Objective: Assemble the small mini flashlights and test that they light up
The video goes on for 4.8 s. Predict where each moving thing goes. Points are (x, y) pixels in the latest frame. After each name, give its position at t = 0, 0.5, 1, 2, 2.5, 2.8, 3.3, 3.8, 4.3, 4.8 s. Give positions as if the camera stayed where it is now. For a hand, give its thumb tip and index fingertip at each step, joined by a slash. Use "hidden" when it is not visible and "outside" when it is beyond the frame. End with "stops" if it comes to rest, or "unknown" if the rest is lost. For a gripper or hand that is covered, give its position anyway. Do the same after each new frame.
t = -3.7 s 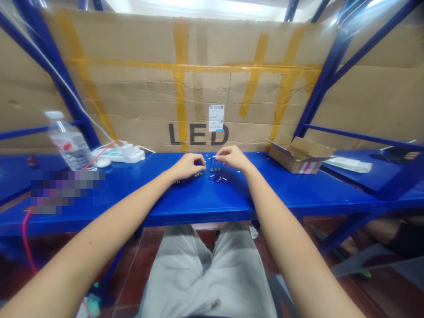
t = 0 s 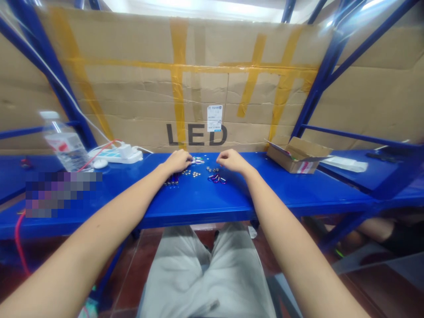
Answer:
purple mini flashlight body: hidden (193, 159) (202, 159) (200, 163) (199, 165) (196, 163) (190, 164) (184, 164) (179, 165) (177, 160)
flashlight cap with white strap: hidden hidden (208, 159) (212, 158) (211, 156) (214, 153) stops
left hand: (191, 162)/(194, 163) (195, 159)/(196, 159) (205, 161)/(204, 161) (208, 161)/(203, 168) (209, 160)/(208, 164) (200, 158)/(201, 161) (184, 167)/(186, 170) (182, 165)/(185, 169) (177, 164)/(180, 166) (179, 164)/(181, 164)
right hand: (219, 161)/(218, 164) (214, 158)/(212, 157) (203, 162)/(210, 164) (208, 160)/(210, 162) (209, 158)/(209, 160) (211, 155)/(212, 157) stops

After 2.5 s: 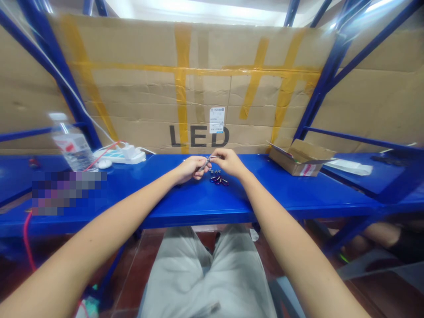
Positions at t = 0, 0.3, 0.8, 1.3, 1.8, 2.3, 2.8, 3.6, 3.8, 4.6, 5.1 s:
purple mini flashlight body: (201, 167) (198, 164) (192, 165) (186, 166) (181, 166) (179, 162) (184, 165) hidden hidden hidden (180, 167)
left hand: (211, 161)/(210, 166) (202, 160)/(203, 162) (186, 168)/(188, 171) (184, 166)/(187, 170) (179, 165)/(182, 167) (181, 165)/(183, 165) (187, 169)/(189, 169) (196, 171)/(192, 173) (198, 171)/(194, 173) (192, 175)/(177, 174) (184, 178)/(179, 176)

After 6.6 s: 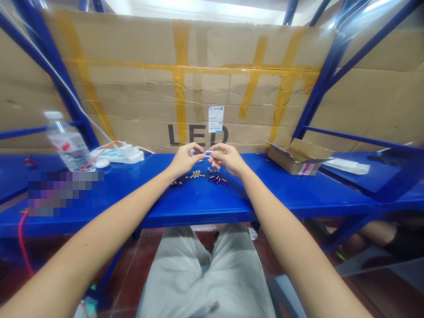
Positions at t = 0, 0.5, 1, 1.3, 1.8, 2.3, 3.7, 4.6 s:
purple mini flashlight body: (195, 152) (199, 158) (195, 155) (198, 159) (203, 164) hidden (166, 180) hidden
flashlight cap with white strap: (208, 154) (209, 162) (215, 154) (216, 155) (216, 176) stops
left hand: (206, 156)/(203, 154) (207, 163)/(204, 163) (203, 158)/(203, 159) (203, 162)/(205, 162) (209, 168)/(205, 168) unknown
right hand: (208, 153)/(211, 151) (208, 164)/(210, 164) (215, 154)/(217, 154) (216, 155)/(219, 156) (216, 176)/(216, 172) (217, 166)/(220, 167) (218, 159)/(220, 164) (206, 161)/(210, 165)

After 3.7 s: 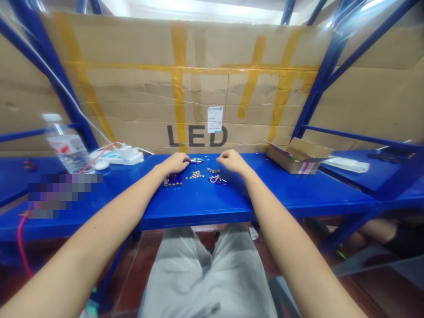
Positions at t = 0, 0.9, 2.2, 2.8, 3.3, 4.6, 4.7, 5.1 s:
purple mini flashlight body: hidden (205, 156) (203, 160) (185, 165) hidden (186, 166) (186, 166) (181, 164)
left hand: (188, 161)/(190, 162) (203, 155)/(208, 157) (204, 160)/(203, 166) (187, 169)/(189, 172) (185, 169)/(189, 173) (188, 170)/(191, 171) (187, 170)/(189, 171) (182, 170)/(183, 170)
right hand: (218, 160)/(220, 164) (206, 161)/(210, 165) (208, 161)/(211, 166) (210, 159)/(215, 164) stops

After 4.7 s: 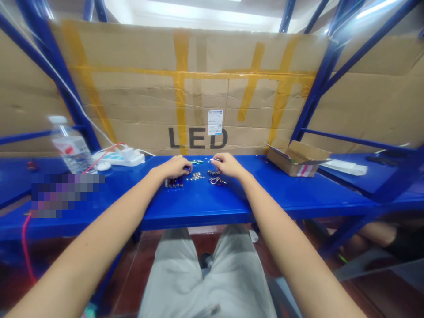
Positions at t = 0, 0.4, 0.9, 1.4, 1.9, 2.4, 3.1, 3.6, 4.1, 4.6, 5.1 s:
purple mini flashlight body: (187, 168) (181, 166) (172, 163) (181, 165) (187, 164) (191, 167) (191, 159) (193, 161) (202, 161) (197, 152) (198, 153)
flashlight cap with white strap: (214, 159) (214, 160) (214, 159) (215, 159) (214, 160) (214, 159) (214, 157) (214, 158) (208, 163) (209, 159) (207, 164)
left hand: (187, 172)/(190, 173) (182, 171)/(184, 171) (175, 171)/(172, 170) (183, 171)/(183, 172) (191, 167)/(191, 169) (194, 171)/(192, 174) (195, 165)/(193, 168) (198, 168)/(196, 169) (209, 165)/(207, 165) (207, 158)/(204, 157) (204, 160)/(202, 159)
right hand: (211, 162)/(216, 166) (211, 161)/(216, 167) (212, 161)/(216, 166) (212, 161)/(216, 166) (211, 161)/(217, 166) (211, 161)/(217, 166) (211, 160)/(217, 166) (211, 161)/(216, 166) (208, 164)/(212, 168) (208, 157)/(212, 156) (206, 166)/(209, 165)

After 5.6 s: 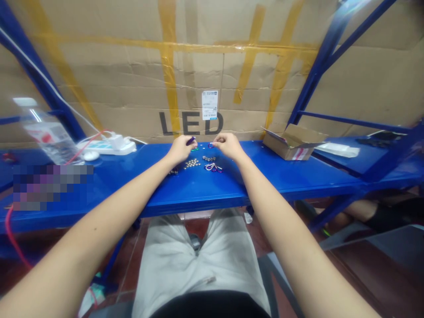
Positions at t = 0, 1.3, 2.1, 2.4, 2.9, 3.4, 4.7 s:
purple mini flashlight body: (191, 141) (201, 145) hidden hidden (157, 169) (160, 170) hidden
flashlight cap with white strap: (213, 144) (214, 161) (214, 168) (214, 168) (214, 168) (214, 168) hidden
left hand: (197, 145)/(197, 146) (203, 153)/(202, 152) (156, 166)/(151, 163) (153, 168)/(150, 165) (161, 168)/(160, 168) (167, 151)/(166, 151) (192, 147)/(192, 150)
right hand: (213, 144)/(214, 145) (214, 158)/(215, 158) (214, 151)/(218, 155) (214, 151)/(216, 155) (214, 151)/(216, 155) (203, 147)/(203, 148) (196, 147)/(201, 153)

